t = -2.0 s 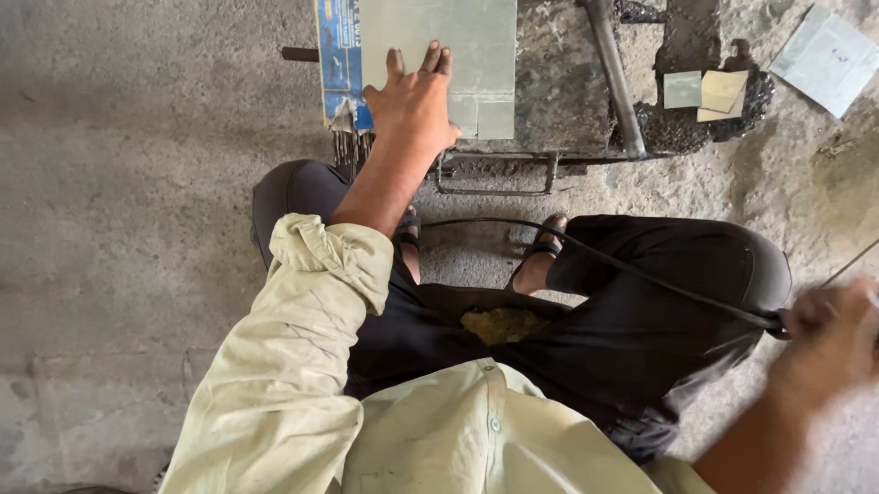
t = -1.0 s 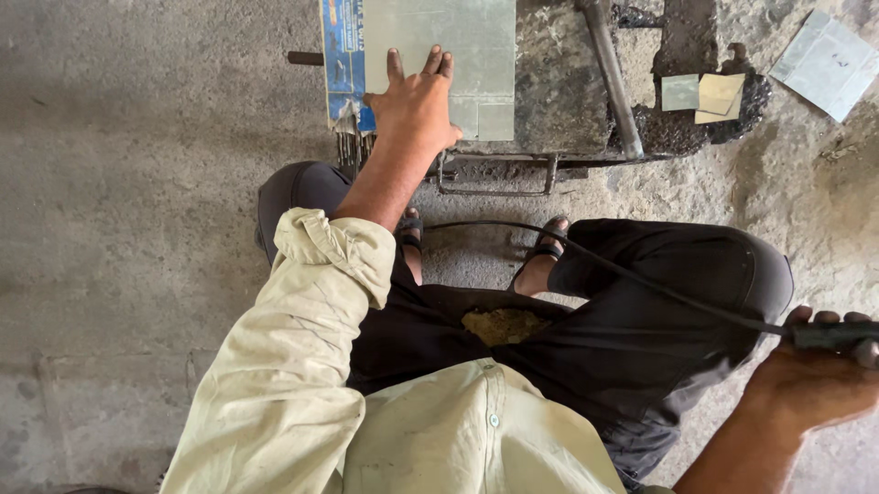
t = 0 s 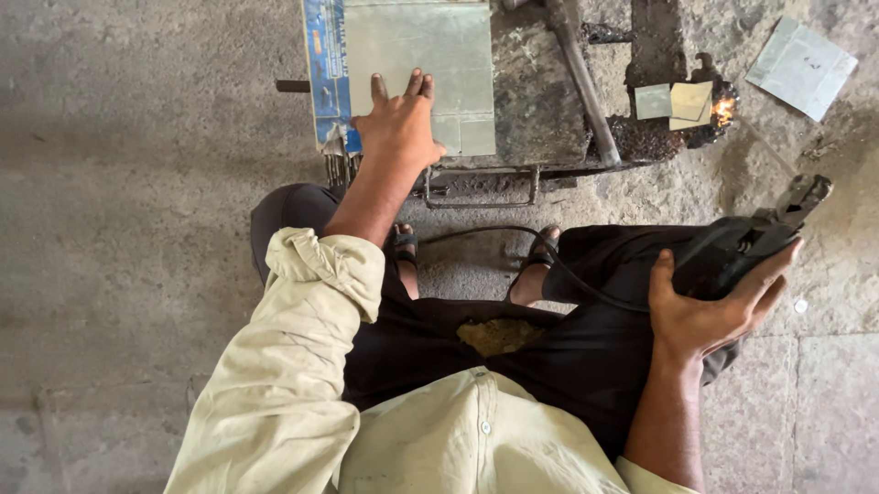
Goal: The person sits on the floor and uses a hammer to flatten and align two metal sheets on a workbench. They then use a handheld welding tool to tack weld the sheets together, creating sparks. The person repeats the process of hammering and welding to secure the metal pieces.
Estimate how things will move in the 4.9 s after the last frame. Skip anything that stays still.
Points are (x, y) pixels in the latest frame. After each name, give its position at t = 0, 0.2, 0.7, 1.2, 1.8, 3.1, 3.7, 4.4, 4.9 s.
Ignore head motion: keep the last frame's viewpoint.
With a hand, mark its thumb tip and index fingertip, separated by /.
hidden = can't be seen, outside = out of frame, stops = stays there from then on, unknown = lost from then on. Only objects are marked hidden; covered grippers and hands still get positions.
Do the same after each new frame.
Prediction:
black welding electrode holder with rod: (742, 247) (745, 248) (690, 275) (564, 269) (557, 266) (652, 251) (606, 259) (596, 255) (623, 265)
right hand: (671, 264)/(792, 257) (674, 265)/(794, 259) (630, 293)/(740, 280) (540, 295)/(596, 259) (533, 292)/(583, 256) (590, 283)/(694, 261) (565, 287)/(641, 258) (558, 288)/(625, 251) (573, 291)/(660, 265)

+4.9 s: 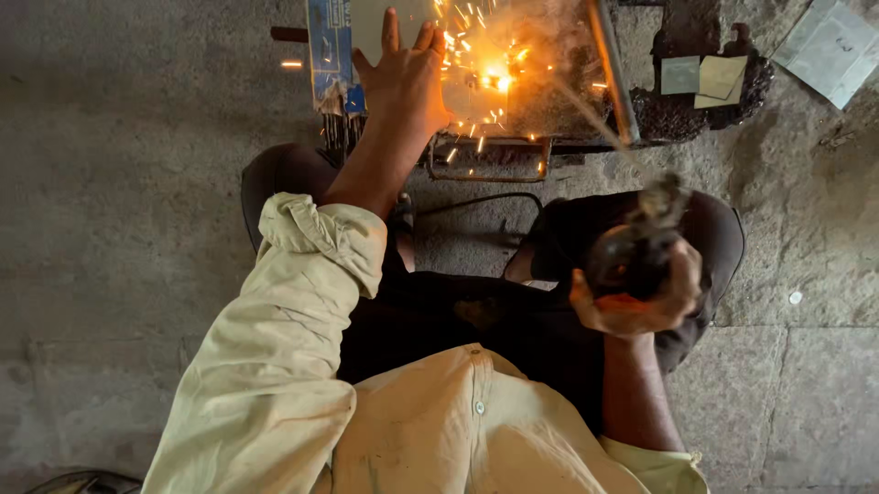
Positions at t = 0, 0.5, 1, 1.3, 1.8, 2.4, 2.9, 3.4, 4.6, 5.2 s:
black welding electrode holder with rod: (637, 247) (644, 235) (619, 252) (638, 253) (698, 233) (629, 262) (581, 248) stops
large gray metal sheet: (431, 44) (435, 44) (440, 43) (440, 36) (438, 29) (437, 23) (442, 22) (443, 22) stops
left hand: (444, 119)/(438, 26) (442, 118)/(438, 27) (453, 111)/(430, 14) (456, 106)/(419, 12) (439, 106)/(414, 31) (423, 100)/(406, 17) (431, 93)/outside (432, 95)/outside (431, 93)/outside (434, 90)/outside
right hand: (582, 271)/(678, 248) (587, 267)/(689, 243) (575, 279)/(657, 255) (582, 278)/(684, 262) (617, 261)/(734, 251) (565, 298)/(670, 285) (539, 277)/(612, 244) stops

